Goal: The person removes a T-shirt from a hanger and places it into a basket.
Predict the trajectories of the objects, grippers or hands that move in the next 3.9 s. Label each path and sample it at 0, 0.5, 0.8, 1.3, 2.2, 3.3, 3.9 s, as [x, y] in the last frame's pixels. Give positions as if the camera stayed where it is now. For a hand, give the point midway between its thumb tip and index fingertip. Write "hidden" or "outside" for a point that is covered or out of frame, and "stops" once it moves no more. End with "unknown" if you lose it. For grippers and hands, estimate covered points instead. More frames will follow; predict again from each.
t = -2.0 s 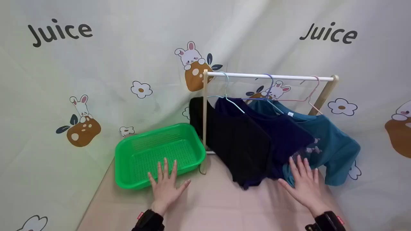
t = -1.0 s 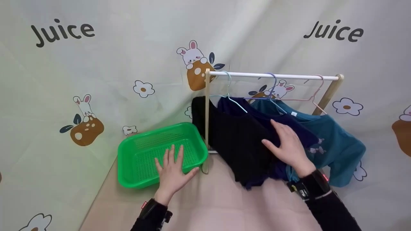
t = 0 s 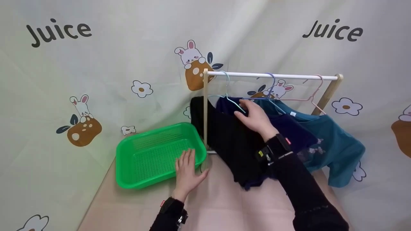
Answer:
black T-shirt: [235, 139] [236, 138] [243, 133] [249, 142] [258, 171] [248, 172] [241, 171]
light blue hanger: [227, 97] [228, 96] [242, 88] [253, 106] [254, 154] [258, 155] [262, 149]
left hand: [198, 161] [205, 160] [205, 158] [206, 153] [211, 156] [200, 161] [187, 152]
right hand: [235, 108] [233, 99] [242, 93] [253, 110] [256, 157] [264, 157] [266, 155]

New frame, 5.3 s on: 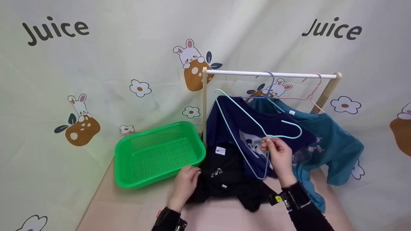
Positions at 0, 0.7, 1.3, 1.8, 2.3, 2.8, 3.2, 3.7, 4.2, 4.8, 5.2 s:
black T-shirt: [228, 180] [227, 180] [227, 181] [227, 181] [227, 181] [227, 181] [227, 181] [228, 180] [221, 175] [195, 147] [167, 139]
light blue hanger: [257, 135] [259, 114] [246, 96] [242, 97] [241, 101] stops
left hand: [198, 172] [192, 178] [192, 179] [194, 180] [207, 179] [215, 187] [213, 189] [209, 183] [206, 160] [171, 127] [145, 118]
right hand: [263, 141] [262, 117] [249, 96] [243, 97] [240, 103] [239, 108] [237, 119] [240, 128] [242, 143] [256, 140] [271, 132]

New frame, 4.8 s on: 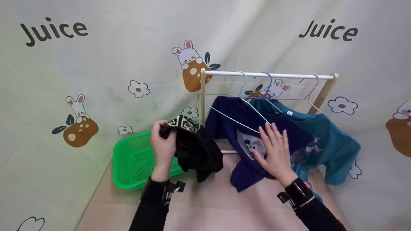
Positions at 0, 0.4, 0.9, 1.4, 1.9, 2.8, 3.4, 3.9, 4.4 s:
black T-shirt: [194, 148] [165, 140] [158, 156] [159, 153] [157, 153] stops
navy T-shirt: [252, 139] [252, 139] [252, 139] [252, 139] [252, 139] [252, 139] [255, 138] [261, 140] [267, 150]
purple-blue hanger: [266, 98] [266, 98] [266, 98] [266, 98] [266, 98] [266, 98] [267, 98] [281, 99] [288, 122]
left hand: [170, 127] [144, 118] [143, 130] [148, 142] [156, 145] [179, 150] [196, 155] [203, 160] [204, 164]
right hand: [254, 140] [269, 132] [280, 124] [279, 118] [272, 112] [266, 103] [265, 100] [277, 102] [287, 124]

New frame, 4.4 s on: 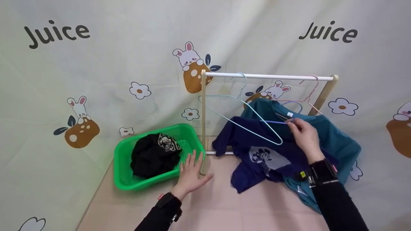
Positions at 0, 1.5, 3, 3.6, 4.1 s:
navy T-shirt: [266, 150] [254, 167] [247, 174] [238, 174] [232, 175]
purple-blue hanger: [287, 123] [264, 165] [263, 165] [265, 160] [260, 159]
left hand: [205, 165] [213, 171] [204, 172] [189, 161] [188, 160]
right hand: [287, 126] [262, 166] [262, 167] [268, 165] [262, 164]

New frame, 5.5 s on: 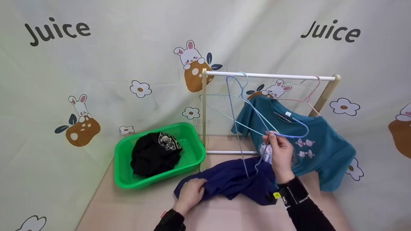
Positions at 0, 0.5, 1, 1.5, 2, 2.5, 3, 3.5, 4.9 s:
purple-blue hanger: [258, 131] [276, 127] [302, 124] [297, 118] [288, 106] [282, 99] [279, 102] stops
left hand: [202, 186] [201, 190] [203, 190] [208, 189] [212, 189] [217, 188] [216, 188] [214, 190] [210, 157]
right hand: [267, 135] [285, 131] [315, 129] [306, 120] [292, 105] [283, 98] [279, 103] [279, 108] [288, 135]

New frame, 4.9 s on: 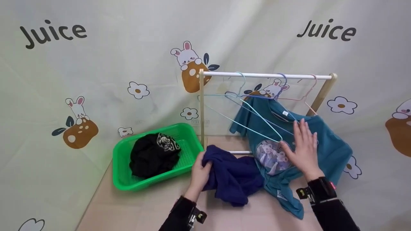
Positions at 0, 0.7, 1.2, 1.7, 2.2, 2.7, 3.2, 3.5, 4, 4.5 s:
navy T-shirt: [231, 175] [186, 144] [161, 131] [169, 145] [173, 149] stops
left hand: [209, 157] [158, 118] [126, 101] [151, 125] [159, 141] [172, 157] [173, 162] [174, 164] [179, 165] [189, 167]

